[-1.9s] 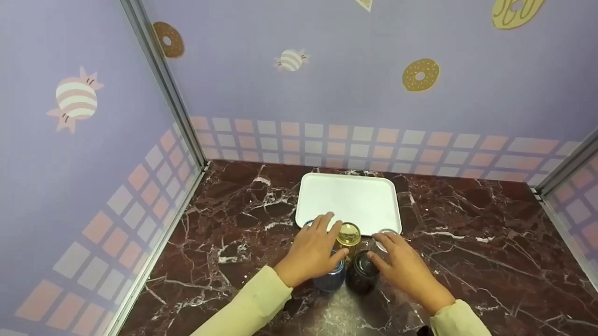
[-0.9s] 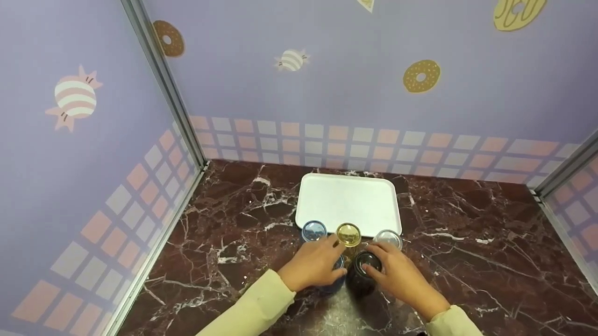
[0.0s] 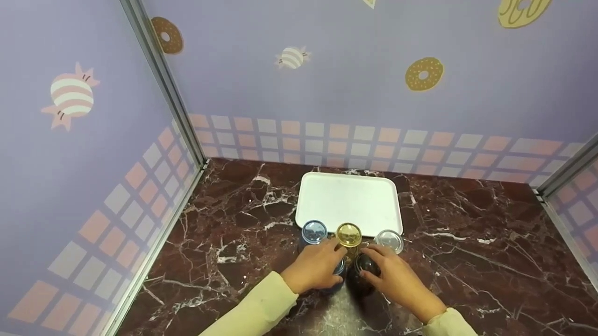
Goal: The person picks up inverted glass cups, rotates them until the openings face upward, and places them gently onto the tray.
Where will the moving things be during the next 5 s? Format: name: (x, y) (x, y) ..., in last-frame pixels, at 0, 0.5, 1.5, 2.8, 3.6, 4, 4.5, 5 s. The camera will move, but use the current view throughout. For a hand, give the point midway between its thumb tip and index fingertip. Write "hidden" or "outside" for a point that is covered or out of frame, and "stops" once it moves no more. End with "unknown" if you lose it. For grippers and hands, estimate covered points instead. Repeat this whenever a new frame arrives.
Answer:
right hand: (357, 256) (357, 257) (357, 257) (354, 259) (350, 261) (347, 263) stops

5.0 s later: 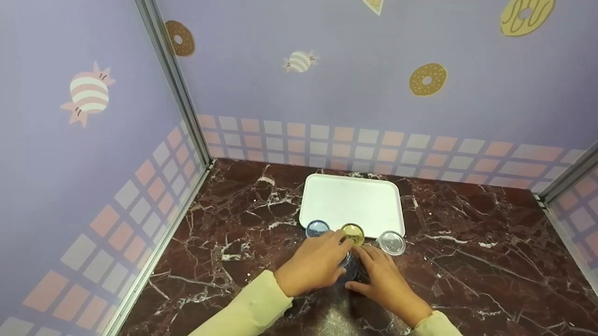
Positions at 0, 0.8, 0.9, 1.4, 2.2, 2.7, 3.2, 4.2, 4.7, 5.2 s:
blue glass cup: (342, 266) (345, 264) (345, 264) (348, 262) (351, 260) (352, 261) (354, 261) stops

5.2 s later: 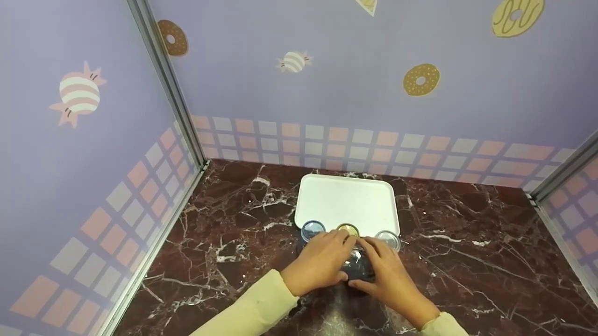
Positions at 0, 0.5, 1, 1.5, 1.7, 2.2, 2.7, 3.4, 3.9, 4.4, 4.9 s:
blue glass cup: (353, 260) (354, 259) (353, 257) (352, 255) (351, 254) (350, 251) (350, 250) (351, 248) (353, 247) stops
left hand: (348, 253) (346, 254) (346, 251) (346, 250) (347, 248) (348, 246) (349, 245) (349, 243) stops
right hand: (349, 255) (350, 256) (354, 252) (356, 251) (357, 250) (358, 249) (358, 250) (358, 249) stops

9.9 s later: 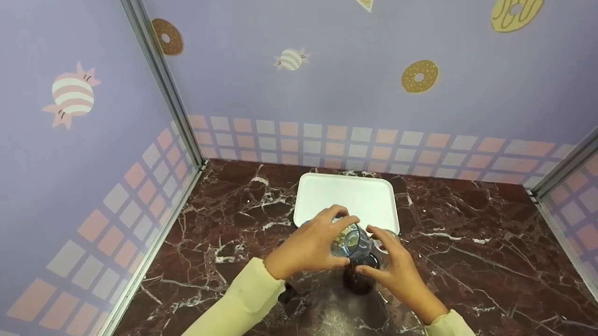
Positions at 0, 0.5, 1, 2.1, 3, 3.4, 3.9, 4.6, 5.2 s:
blue glass cup: (348, 240) (342, 235) (336, 229) (332, 219) (332, 213) (328, 211) (324, 205) (325, 202) (324, 199)
left hand: (351, 237) (347, 233) (340, 226) (337, 216) (339, 210) (335, 208) (331, 202) (333, 198) (331, 194)
right hand: (358, 244) (360, 249) (356, 255) stops

